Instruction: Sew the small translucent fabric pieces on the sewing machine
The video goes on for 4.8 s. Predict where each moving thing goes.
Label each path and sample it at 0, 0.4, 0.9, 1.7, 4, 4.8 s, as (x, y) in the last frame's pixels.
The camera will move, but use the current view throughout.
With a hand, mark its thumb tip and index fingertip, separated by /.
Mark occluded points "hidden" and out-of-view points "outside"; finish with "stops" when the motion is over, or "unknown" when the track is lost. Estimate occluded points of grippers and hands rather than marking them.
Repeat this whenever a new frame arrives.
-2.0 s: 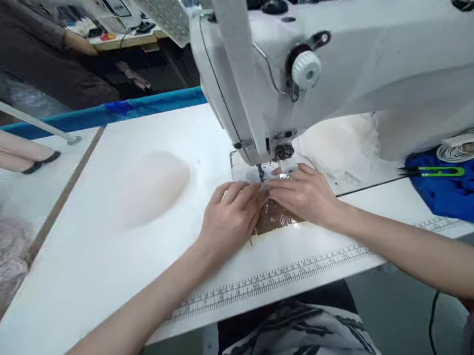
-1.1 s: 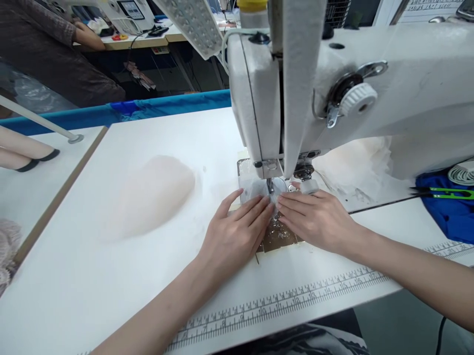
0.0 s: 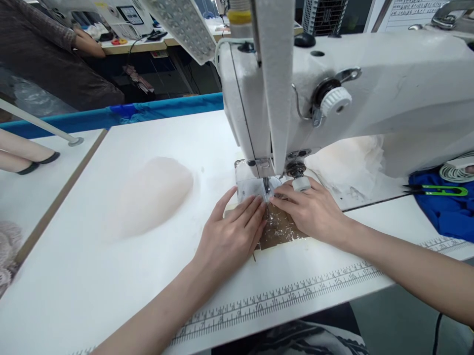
translucent mesh fabric piece: (259, 189) (257, 184) (252, 189) (137, 294) hidden hidden
translucent mesh fabric piece: hidden hidden hidden hidden (341, 164) (297, 247)
left hand: (263, 221)/(270, 207) (262, 210)/(269, 197) (239, 198)/(246, 195) (94, 268)/(108, 279) (216, 254)/(230, 241) (273, 229)/(276, 227)
right hand: (290, 201)/(272, 199) (289, 197)/(271, 195) (292, 195)/(275, 190) (169, 256)/(178, 266) (365, 161)/(341, 153) (328, 246)/(322, 226)

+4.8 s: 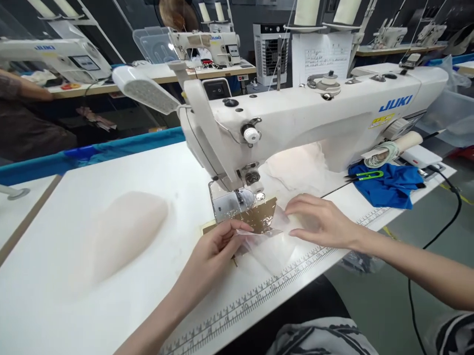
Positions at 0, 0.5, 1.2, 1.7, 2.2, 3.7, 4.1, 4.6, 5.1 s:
translucent mesh fabric piece: (268, 242) (262, 250) (248, 266) (251, 259) (246, 254) (245, 248) stops
left hand: (245, 230)/(250, 231) (238, 228)/(243, 226) (236, 228)/(237, 237) (236, 235)/(242, 229) (239, 230)/(233, 222) (235, 235)/(240, 232) (237, 236)/(237, 238) (237, 237)/(239, 237) (237, 237)/(243, 226)
right hand: (291, 234)/(286, 220) (316, 182)/(304, 185) (271, 220)/(262, 202) (263, 239)/(257, 228) (241, 232)/(243, 235) (248, 232)/(245, 230) (250, 235)/(245, 234) (250, 234)/(244, 235) (252, 233)/(247, 239)

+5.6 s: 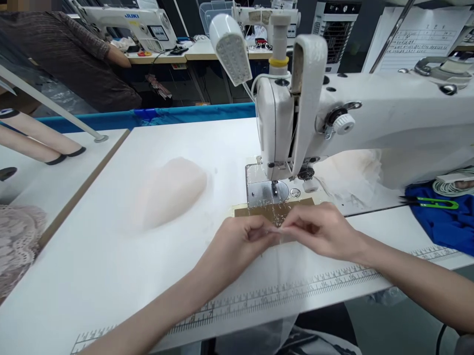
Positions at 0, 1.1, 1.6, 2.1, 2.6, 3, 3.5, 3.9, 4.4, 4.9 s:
translucent mesh fabric piece: (278, 251) (284, 225) (286, 222) (284, 222) (284, 218) (280, 216) (281, 198) (281, 200) (277, 214) (279, 213)
left hand: (278, 233)/(274, 241) (278, 219)/(282, 202) (278, 217)/(283, 200) (279, 217)/(283, 199) (279, 220)/(281, 200) (259, 234)/(269, 236) (283, 209)/(264, 216) (276, 203)/(260, 222) (276, 234)/(276, 228) (276, 233)/(277, 227)
right hand: (283, 232)/(285, 236) (288, 205)/(283, 200) (288, 202)/(286, 199) (287, 202)/(286, 197) (289, 202)/(285, 196) (299, 221)/(305, 230) (296, 196)/(289, 197) (295, 201)/(289, 205) (289, 219)/(291, 227) (291, 216)/(292, 227)

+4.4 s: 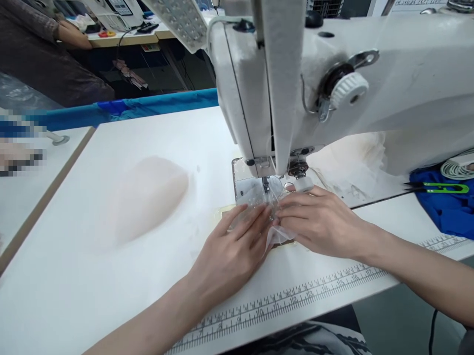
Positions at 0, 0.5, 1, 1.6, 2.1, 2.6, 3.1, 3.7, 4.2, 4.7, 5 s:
translucent mesh fabric piece: (270, 215) (272, 214) (270, 204) (266, 197) (267, 195) (268, 206) (268, 205) (265, 196) (266, 196) (264, 194) (261, 191)
left hand: (269, 238)/(270, 231) (270, 237)/(270, 229) (266, 225)/(274, 210) (265, 213)/(269, 204) (263, 203)/(270, 199) (260, 223)/(274, 209) (259, 227)/(275, 210) (258, 213)/(270, 200) (256, 218)/(269, 204) (257, 213)/(269, 202) (257, 211)/(271, 200)
right hand: (283, 221)/(286, 228) (285, 218)/(287, 228) (285, 208)/(284, 218) (282, 197)/(276, 201) (279, 196)/(273, 196) (282, 207)/(278, 213) (282, 208)/(278, 213) (279, 199)/(274, 200) (278, 206)/(273, 201) (279, 203)/(273, 197) (279, 200)/(274, 195)

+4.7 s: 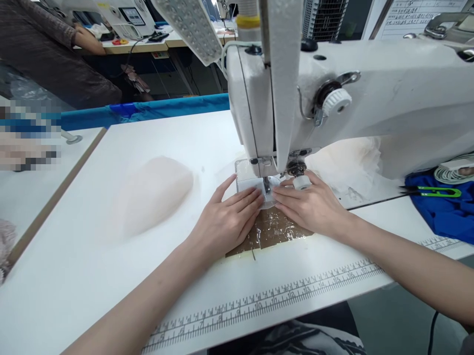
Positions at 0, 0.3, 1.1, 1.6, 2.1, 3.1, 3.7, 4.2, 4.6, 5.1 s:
translucent mesh fabric piece: (265, 193) (262, 191) (263, 199) (268, 210) (273, 211) (270, 213) (269, 206) (269, 204) (268, 200) (266, 196)
left hand: (258, 211)/(270, 201) (258, 209)/(271, 199) (267, 220)/(259, 197) (259, 208)/(270, 198) (270, 221)/(273, 198) (274, 237)/(277, 210) (261, 221)/(271, 206) (261, 222)/(271, 207) (260, 218)/(272, 204) (258, 213)/(272, 201)
right hand: (278, 202)/(273, 197) (279, 199)/(274, 195) (288, 194)/(275, 195) (289, 203)/(272, 204) (279, 201)/(280, 197) (278, 208)/(276, 200) (284, 213)/(278, 218) (287, 213)/(278, 220) (285, 209)/(275, 212) (282, 209)/(271, 209)

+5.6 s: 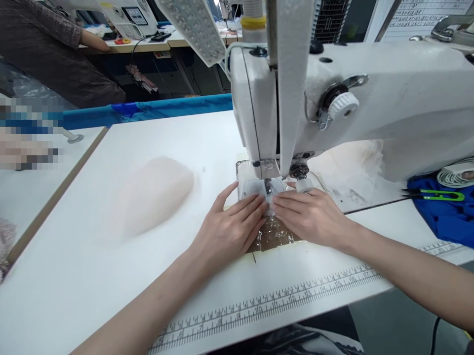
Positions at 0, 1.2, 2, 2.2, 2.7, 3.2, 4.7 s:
translucent mesh fabric piece: (267, 194) (260, 185) (251, 209) (224, 253) (202, 266) (203, 269) (260, 227)
left hand: (262, 220)/(275, 206) (265, 210)/(267, 191) (267, 226)/(268, 211) (237, 210)/(249, 196) (237, 231)/(224, 233) (230, 236)/(220, 240) (261, 223)/(258, 227)
right hand: (282, 211)/(272, 209) (278, 203)/(274, 196) (287, 195)/(284, 193) (288, 196)/(284, 196) (281, 206)/(276, 205) (279, 209)/(272, 211) (273, 228)/(275, 222)

